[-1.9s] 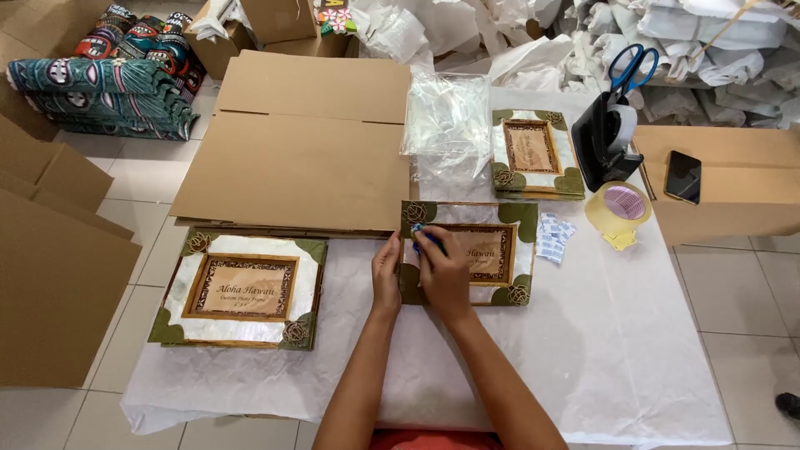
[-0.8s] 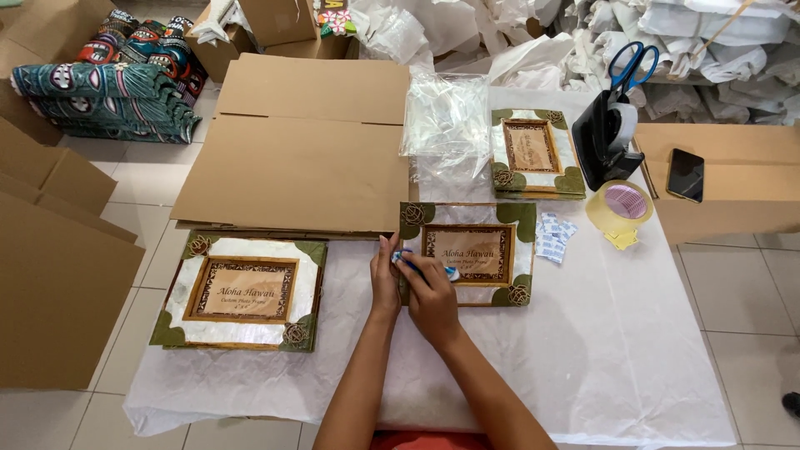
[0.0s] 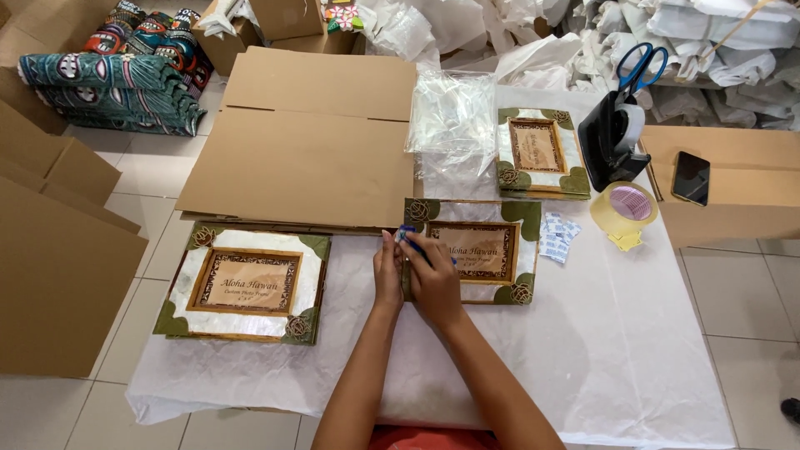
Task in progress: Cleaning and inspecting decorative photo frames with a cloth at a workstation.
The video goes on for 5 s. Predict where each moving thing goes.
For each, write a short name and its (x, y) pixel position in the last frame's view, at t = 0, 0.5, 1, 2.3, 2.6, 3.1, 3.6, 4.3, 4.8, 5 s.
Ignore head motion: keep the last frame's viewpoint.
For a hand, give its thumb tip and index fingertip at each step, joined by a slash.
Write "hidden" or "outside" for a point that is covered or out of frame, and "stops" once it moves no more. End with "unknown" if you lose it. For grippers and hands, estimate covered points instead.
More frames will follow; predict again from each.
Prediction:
blue patterned cloth: (410, 239) (423, 238) (423, 278) (423, 285) (436, 281) (429, 287) (436, 290) (458, 288) stops
left hand: (386, 238)/(405, 232) (384, 232)/(405, 223) (384, 233)/(405, 223) (391, 234)/(404, 223) (400, 235)/(405, 223) (408, 237)/(405, 223) stops
right hand: (411, 254)/(400, 242) (422, 249)/(415, 236) (413, 288)/(405, 282) (416, 291)/(406, 280) (431, 284)/(423, 274) (424, 292)/(415, 282) (431, 295)/(422, 284) (451, 293)/(445, 280) (443, 294)/(438, 279) (443, 294)/(435, 277)

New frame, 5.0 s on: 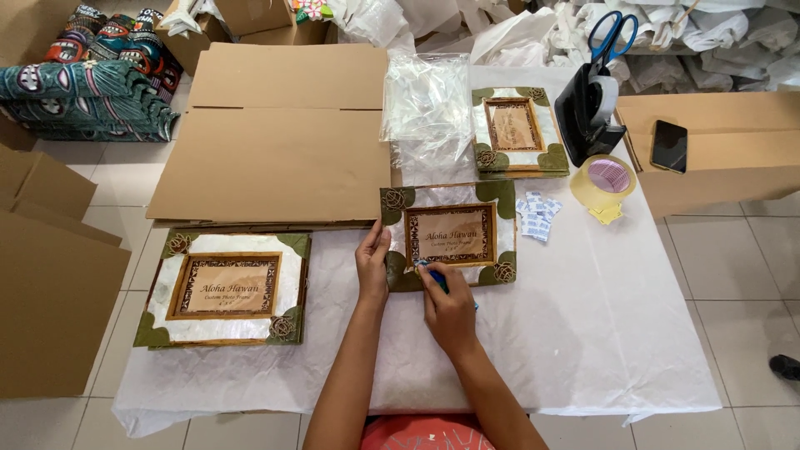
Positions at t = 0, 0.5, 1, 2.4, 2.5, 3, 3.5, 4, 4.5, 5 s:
blue patterned cloth: (435, 275) (463, 268) (455, 270) (440, 271) (438, 268) (462, 267) (434, 268) (459, 259) (452, 263) (470, 259)
right hand: (427, 281)/(416, 264) (455, 274)/(450, 258) (448, 275)/(441, 261) (430, 276)/(423, 263) (431, 275)/(425, 260) (455, 271)/(448, 257) (414, 282)/(420, 250) (448, 273)/(454, 247) (444, 277)/(434, 257) (474, 268)/(463, 251)

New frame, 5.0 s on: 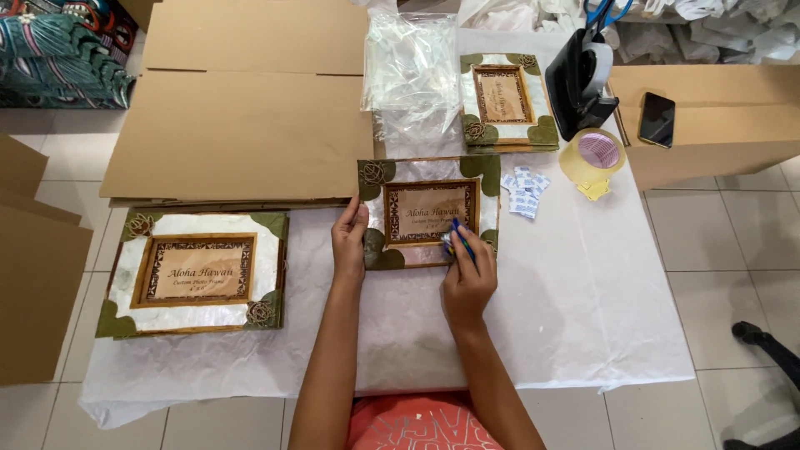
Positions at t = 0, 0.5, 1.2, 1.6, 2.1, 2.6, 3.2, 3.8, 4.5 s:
blue patterned cloth: (458, 239) (448, 239) (464, 236) (465, 237) (458, 239) (455, 239) (470, 234) (477, 236) (452, 232)
right hand: (462, 249)/(451, 232) (423, 248)/(426, 221) (430, 242)/(437, 213) (431, 243)/(445, 213) (418, 245)/(420, 216) (409, 252)/(413, 218) (431, 240)/(435, 215) (434, 240)/(444, 225) (407, 245)/(411, 220)

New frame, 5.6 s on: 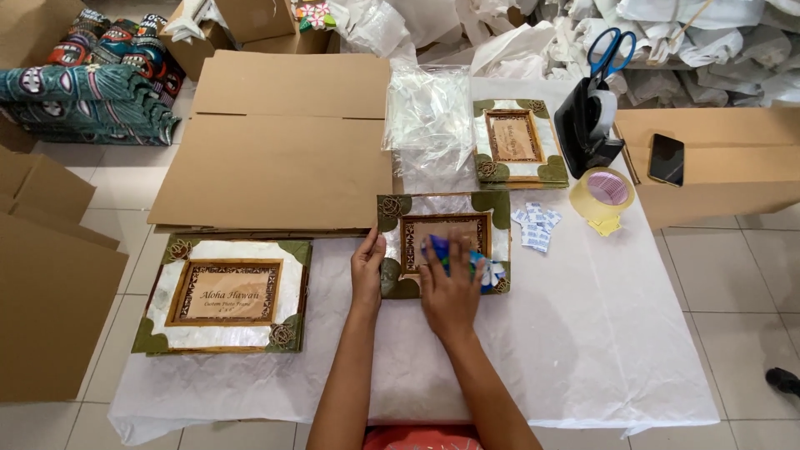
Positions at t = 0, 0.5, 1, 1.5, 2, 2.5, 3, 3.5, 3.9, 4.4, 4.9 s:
blue patterned cloth: (462, 260) (480, 251) (435, 249) (471, 240) (451, 230) (492, 235) (441, 235) (439, 235) (405, 235) (447, 229) (460, 229)
right hand: (420, 266)/(426, 237) (454, 261)/(472, 247) (415, 256)/(410, 252) (465, 246)/(464, 241) (414, 254)/(421, 238) (452, 249)/(468, 239) (407, 260)/(413, 246) (429, 256)/(427, 245) (396, 257)/(394, 251) (429, 249)/(436, 231) (440, 251)/(443, 239)

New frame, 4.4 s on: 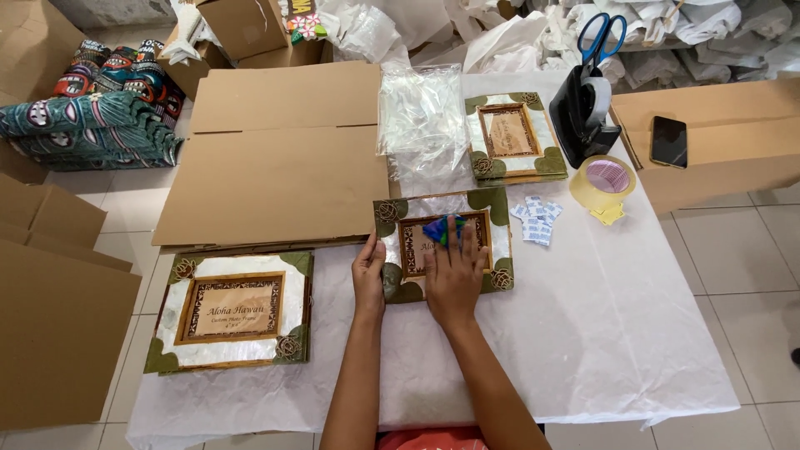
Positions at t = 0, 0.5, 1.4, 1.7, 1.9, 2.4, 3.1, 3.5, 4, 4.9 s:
blue patterned cloth: (444, 230) (457, 229) (475, 236) (424, 243) (402, 250) (408, 245) (472, 228) (435, 237) (479, 234) (416, 241)
right hand: (426, 251)/(433, 232) (437, 253)/(441, 240) (443, 253)/(448, 245) (415, 274)/(411, 266) (403, 269)/(404, 261) (406, 278)/(392, 250) (467, 256)/(470, 230) (404, 275)/(405, 240) (458, 252)/(475, 226) (404, 276)/(404, 243)

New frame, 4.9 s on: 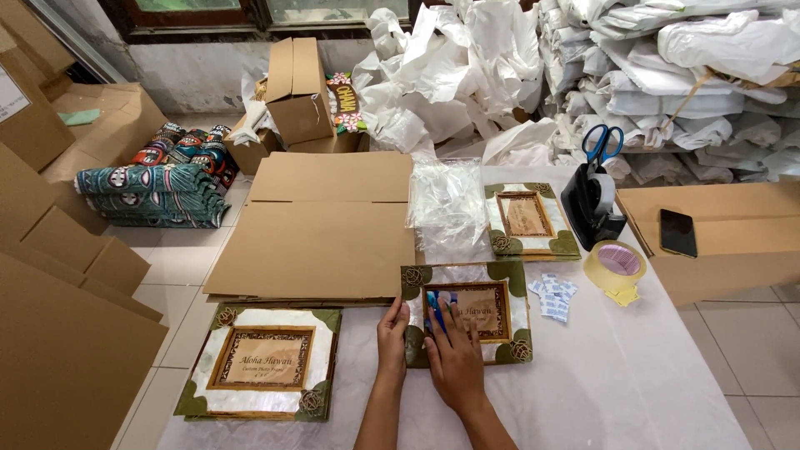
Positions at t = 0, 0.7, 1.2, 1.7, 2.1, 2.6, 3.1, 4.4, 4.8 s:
blue patterned cloth: (440, 306) (493, 303) (431, 308) (433, 306) (477, 305) (433, 309) (490, 303) (452, 319) (470, 311)
right hand: (427, 339)/(429, 307) (470, 325)/(493, 300) (412, 350)/(415, 315) (415, 347)/(420, 313) (454, 330)/(476, 301) (412, 354)/(418, 315) (462, 329)/(481, 303) (455, 347)/(447, 328) (446, 344)/(456, 315)

